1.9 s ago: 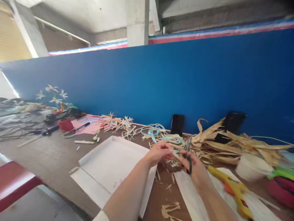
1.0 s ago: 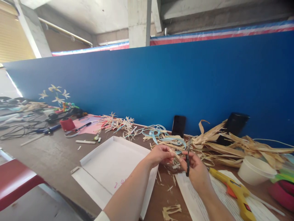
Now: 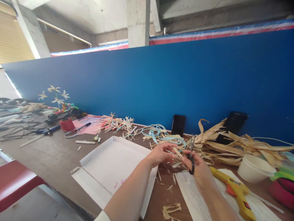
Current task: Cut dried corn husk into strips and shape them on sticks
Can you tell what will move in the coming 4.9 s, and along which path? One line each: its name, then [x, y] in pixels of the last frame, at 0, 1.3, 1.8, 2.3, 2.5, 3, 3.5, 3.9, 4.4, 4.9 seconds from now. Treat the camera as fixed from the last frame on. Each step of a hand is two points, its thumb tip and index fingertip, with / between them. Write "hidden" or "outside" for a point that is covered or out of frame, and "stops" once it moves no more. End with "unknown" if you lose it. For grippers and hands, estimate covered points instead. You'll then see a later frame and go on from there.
black-handled scissors: [192, 157] [189, 158] [187, 158] [189, 158] [187, 158] [187, 158] [189, 158] [189, 158] [186, 158] [180, 165]
pale corn husk strip: [178, 153] [178, 155] [177, 155] [178, 154] [178, 155] [178, 156] [178, 153] [179, 152] [175, 149] [171, 150]
left hand: [177, 158]/[177, 147] [177, 155]/[174, 151] [175, 152]/[173, 150] [177, 155]/[176, 153] [177, 153]/[175, 152] [175, 150]/[172, 152] [177, 153]/[175, 154] [178, 151]/[177, 153] [174, 147]/[174, 149] [171, 146]/[170, 149]
right hand: [182, 157]/[184, 152] [181, 157]/[181, 153] [179, 158]/[183, 151] [181, 158]/[184, 150] [180, 158]/[183, 150] [178, 158]/[182, 150] [180, 158]/[184, 150] [180, 157]/[184, 150] [179, 156]/[177, 153] [174, 163]/[171, 161]

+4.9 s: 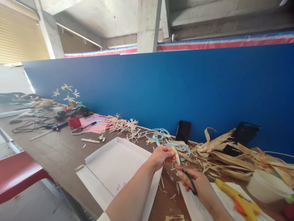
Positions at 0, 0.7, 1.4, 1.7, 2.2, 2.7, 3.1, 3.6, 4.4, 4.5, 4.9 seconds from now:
black-handled scissors: [185, 174] [186, 175] [193, 168] stops
pale corn husk strip: [177, 157] [175, 157] [182, 164] [182, 164] [182, 164] [181, 162] [182, 163] [183, 164] [182, 162] stops
left hand: [177, 152]/[175, 155] [176, 153]/[173, 155] [183, 160]/[178, 160] [183, 161]/[179, 161] [183, 160]/[179, 160] [181, 157]/[177, 158] [183, 159]/[179, 159] [185, 160]/[179, 160] [184, 159]/[178, 159] [184, 160]/[179, 160] [183, 163]/[185, 161]
right hand: [179, 171]/[175, 168] [177, 173]/[177, 175] [186, 165]/[184, 161] [185, 166]/[184, 162] [183, 168]/[184, 160] [187, 164]/[186, 161] [186, 165]/[186, 161] [184, 168]/[186, 160] [183, 168]/[185, 160] [183, 168]/[185, 160] [186, 168]/[185, 162]

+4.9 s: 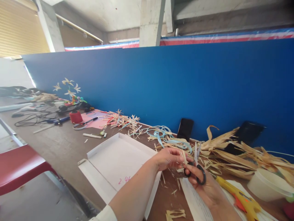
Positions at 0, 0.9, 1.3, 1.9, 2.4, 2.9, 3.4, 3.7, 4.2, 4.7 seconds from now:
pale corn husk strip: [185, 158] [184, 156] [185, 156] [187, 157] [187, 157] [187, 157] [183, 160] [184, 162] [185, 166] [185, 166]
left hand: [186, 160]/[188, 158] [185, 156]/[183, 145] [188, 160]/[188, 147] [192, 165]/[191, 147] [189, 162]/[189, 147] [184, 154]/[182, 145] [184, 154]/[179, 157] [186, 156]/[180, 159] [187, 159]/[181, 162] [188, 160]/[181, 162]

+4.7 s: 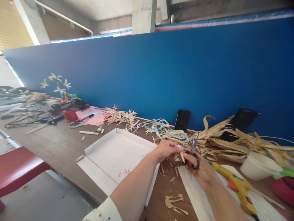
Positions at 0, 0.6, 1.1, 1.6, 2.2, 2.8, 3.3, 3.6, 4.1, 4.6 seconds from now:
black-handled scissors: [192, 153] [191, 154] [191, 154] [193, 153] [180, 156] [181, 156] stops
pale corn husk strip: [182, 155] [180, 156] [180, 154] [177, 143] [171, 136] stops
left hand: [185, 149]/[178, 152] [184, 150]/[177, 152] [183, 154]/[178, 154] [178, 142]/[174, 145] [173, 134]/[171, 137] stops
right hand: [184, 153]/[183, 148] [181, 154]/[181, 149] [182, 156]/[182, 149] [186, 149]/[183, 147] [174, 153]/[171, 151] [174, 153]/[172, 152] [174, 154]/[172, 153] [174, 154]/[171, 155] [175, 153]/[173, 160] [175, 153]/[182, 168]

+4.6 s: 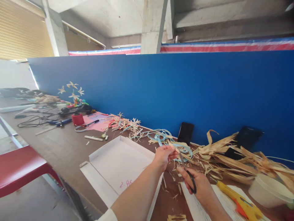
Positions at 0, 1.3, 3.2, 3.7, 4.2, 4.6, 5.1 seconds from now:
black-handled scissors: [187, 172] [188, 172] [202, 167] [210, 179] [220, 194] [219, 195] [216, 198]
pale corn husk strip: [175, 149] [175, 150] [190, 163] [199, 166] [205, 181] [202, 186] [199, 189]
left hand: [176, 146]/[174, 150] [179, 148]/[175, 152] [190, 165]/[186, 165] [196, 180]/[193, 179] [206, 185]/[202, 183] [201, 185]/[200, 188] [203, 188]/[200, 191]
right hand: [179, 167]/[186, 184] [178, 171]/[185, 182] [192, 166]/[193, 157] unknown

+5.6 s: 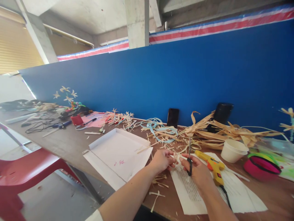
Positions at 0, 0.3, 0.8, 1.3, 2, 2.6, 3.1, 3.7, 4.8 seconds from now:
black-handled scissors: [190, 160] [190, 160] [194, 159] [195, 159] [185, 161] [191, 158] [197, 157] [197, 158] [181, 162]
pale corn husk strip: [177, 158] [178, 159] [180, 160] [181, 159] [173, 153] [179, 159] [180, 157] [180, 158] [171, 154]
left hand: [179, 160]/[178, 156] [180, 163]/[180, 158] [176, 155]/[174, 158] [175, 152]/[171, 154] [174, 153]/[173, 152] [178, 160]/[177, 160] [176, 153]/[176, 153] [173, 155]/[174, 152] [169, 147]/[169, 151]
right hand: [182, 161]/[182, 154] [182, 161]/[183, 152] [186, 160]/[186, 152] [188, 161]/[189, 153] [177, 159]/[176, 156] [182, 158]/[183, 148] [186, 157]/[188, 149] [187, 155]/[189, 149] [174, 159]/[172, 158]

